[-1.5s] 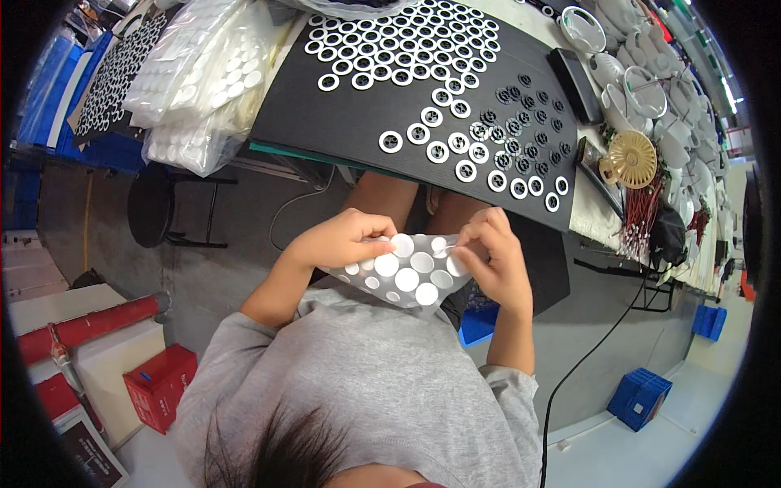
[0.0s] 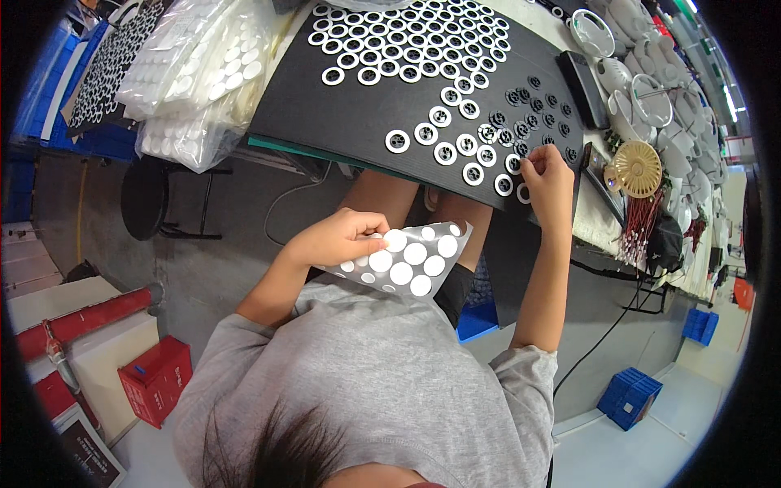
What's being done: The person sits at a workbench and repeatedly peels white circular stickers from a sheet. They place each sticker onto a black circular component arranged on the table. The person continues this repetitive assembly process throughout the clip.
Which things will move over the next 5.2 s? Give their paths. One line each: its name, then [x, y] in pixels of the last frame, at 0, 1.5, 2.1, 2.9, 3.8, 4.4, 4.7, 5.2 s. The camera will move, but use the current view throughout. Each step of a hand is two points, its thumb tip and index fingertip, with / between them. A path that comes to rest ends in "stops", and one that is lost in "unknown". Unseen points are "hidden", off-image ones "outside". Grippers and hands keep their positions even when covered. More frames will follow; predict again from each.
translucent sheet of white stickers: [403, 259] [397, 268] [401, 255] [404, 254] [396, 280] [390, 282] [386, 284] [385, 286]
white ring sticker: hidden [536, 209] [550, 171] stops
white ring sticker: hidden hidden hidden hidden [440, 275] [432, 276] [428, 282] [426, 284]
left hand: [386, 246]/[383, 243] [386, 232]/[383, 240] [389, 253]/[381, 233] [391, 254]/[391, 232] [395, 268]/[385, 267] [389, 269]/[382, 269] [386, 266]/[377, 268] [387, 268]/[371, 271]
right hand: [527, 160]/[533, 161] [540, 210]/[543, 212] [559, 170]/[561, 173] [558, 174]/[560, 174] [451, 259]/[456, 248] [448, 257]/[452, 252] [444, 262]/[450, 255] [442, 266]/[447, 259]

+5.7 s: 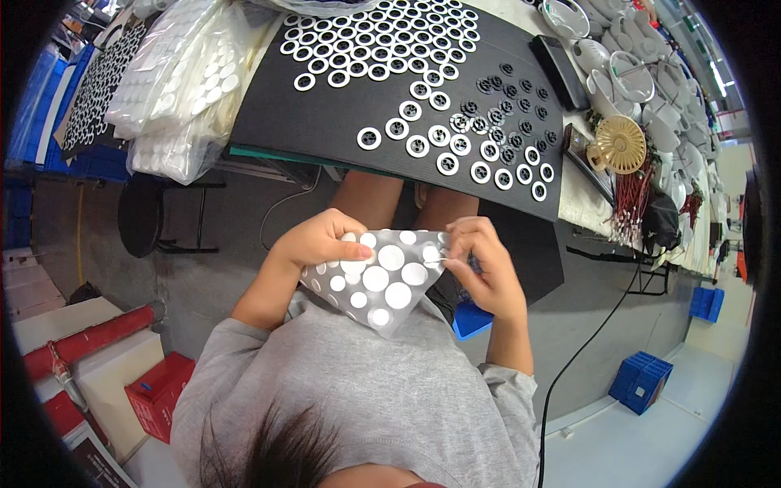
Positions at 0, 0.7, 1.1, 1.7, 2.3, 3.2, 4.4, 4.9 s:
translucent sheet of white stickers: [375, 277] [373, 260] [374, 260] [377, 258] [370, 271] stops
white ring sticker: [433, 257] [510, 153] stops
left hand: [368, 255]/[363, 260] [362, 241]/[365, 247] [363, 241]/[365, 246] [368, 244]/[374, 239] [379, 254]/[371, 254] [387, 266]/[397, 241] [392, 263]/[382, 260] [394, 255]/[384, 255]
right hand: [448, 263]/[456, 254] [521, 151]/[524, 149] [521, 154]/[527, 150] [476, 195]/[488, 176] [395, 261]/[398, 225] [401, 262]/[407, 244] [406, 266]/[413, 258] [406, 255]/[411, 250]

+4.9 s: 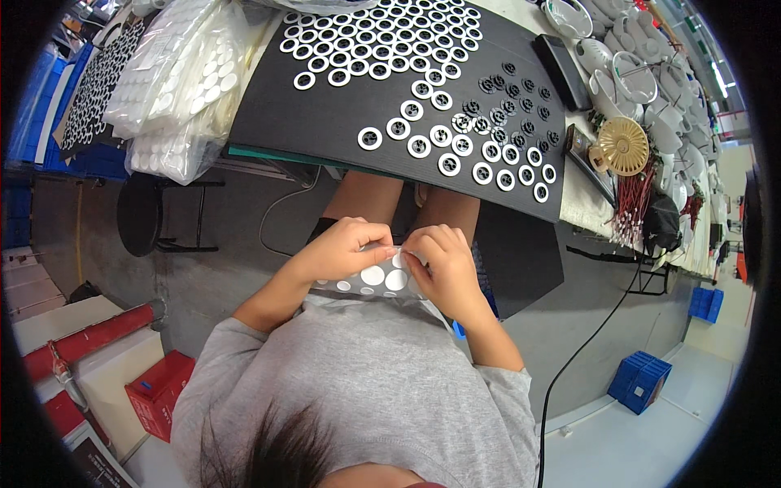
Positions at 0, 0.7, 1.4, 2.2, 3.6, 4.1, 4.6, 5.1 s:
translucent sheet of white stickers: [373, 274] [373, 270] [372, 274] [371, 275] [362, 262] stops
white ring sticker: hidden hidden hidden [400, 254] [464, 124] [464, 121] [453, 119] [453, 120]
left hand: [395, 256]/[385, 256] [391, 252]/[389, 251] [393, 246]/[390, 250] [391, 248]/[392, 253] [371, 235]/[373, 239] stops
right hand: [406, 256]/[412, 251] [408, 257]/[412, 244] [407, 253]/[412, 245] [406, 255]/[412, 244] [475, 118]/[480, 119] [479, 118]/[483, 116] [467, 123]/[470, 115] [489, 121]/[481, 111]

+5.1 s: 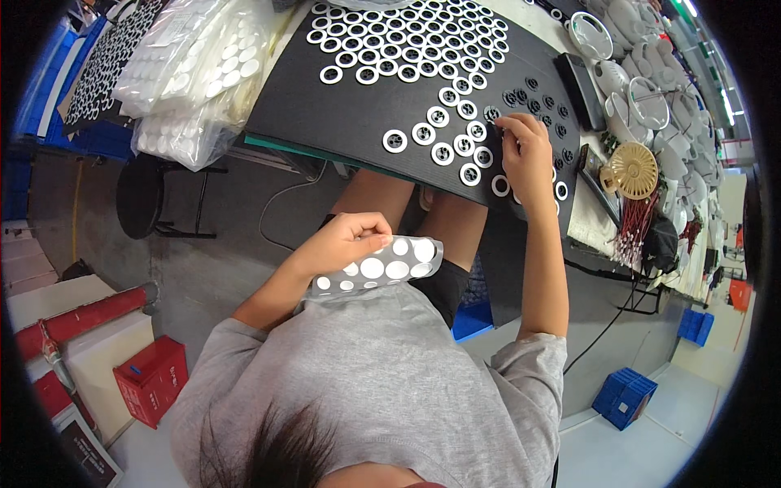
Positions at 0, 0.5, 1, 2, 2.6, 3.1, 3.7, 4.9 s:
translucent sheet of white stickers: [373, 267] [374, 258] [379, 263] [380, 277] [374, 287] [372, 285] [370, 285] [354, 262]
white ring sticker: hidden hidden hidden hidden [402, 269] [401, 269] [400, 269] [499, 137]
left hand: [388, 241]/[388, 245] [390, 249]/[385, 235] [396, 255]/[390, 254] [407, 247]/[404, 252] [403, 247]/[394, 262] [402, 246]/[393, 261] [401, 246]/[392, 261] [371, 217]/[368, 232]
right hand: [509, 134]/[502, 123] [491, 173]/[490, 157] [430, 249]/[431, 223] [419, 261]/[416, 248] [406, 274]/[404, 260] [405, 273]/[402, 261] [404, 273]/[405, 261] [511, 134]/[513, 135]

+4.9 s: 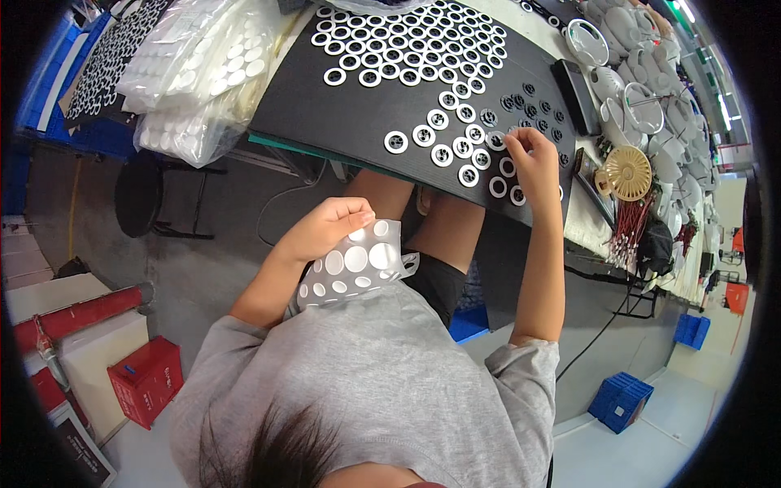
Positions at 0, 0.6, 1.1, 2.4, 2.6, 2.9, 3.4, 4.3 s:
translucent sheet of white stickers: [354, 261] [356, 260] [359, 262] [399, 258] [400, 269] [374, 284] [368, 286] [362, 290]
left hand: [371, 217]/[368, 231] [373, 214]/[370, 230] [375, 215]/[371, 230] [413, 271]/[413, 237] [409, 275]/[402, 258] [405, 276]/[392, 271] [398, 281]/[396, 279] [399, 269]/[400, 273]
right hand: [508, 138]/[510, 139] [506, 141]/[509, 141] [493, 150]/[498, 141] [433, 260]/[441, 239] [431, 261]/[434, 244] [426, 267]/[420, 250] [417, 281]/[411, 266] [411, 276]/[408, 261]

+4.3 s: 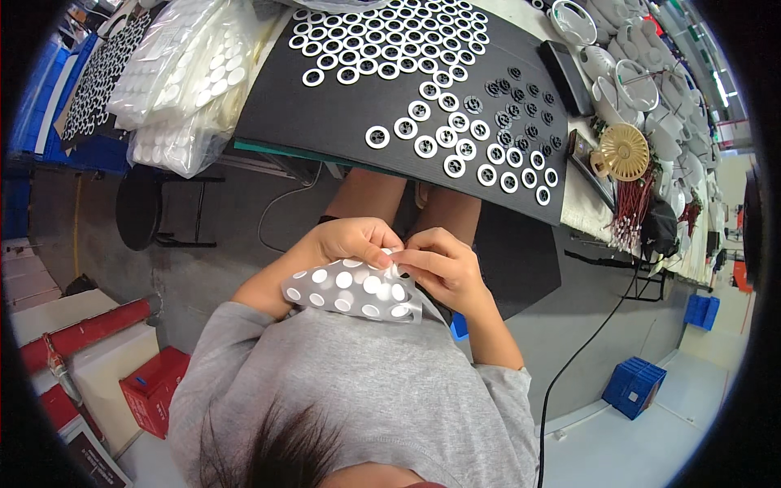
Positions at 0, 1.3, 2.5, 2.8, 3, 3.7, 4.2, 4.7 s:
translucent sheet of white stickers: [354, 288] [350, 263] [352, 264] [350, 276] [351, 277] [370, 276] [368, 282] [365, 281]
white ring sticker: [393, 268] [503, 139] stops
left hand: [389, 265]/[392, 269] [368, 238]/[380, 242] [372, 258]/[382, 240] [384, 264]/[386, 237] [388, 270]/[392, 241] [388, 275]/[378, 263] [392, 276]/[378, 272] [388, 271]/[375, 265]
right hand: [402, 271]/[398, 257] [514, 137]/[517, 136] [479, 170]/[483, 153] [390, 251]/[387, 226] [392, 254]/[389, 232] [411, 261]/[411, 252] [408, 266]/[409, 258] [407, 265]/[411, 259]

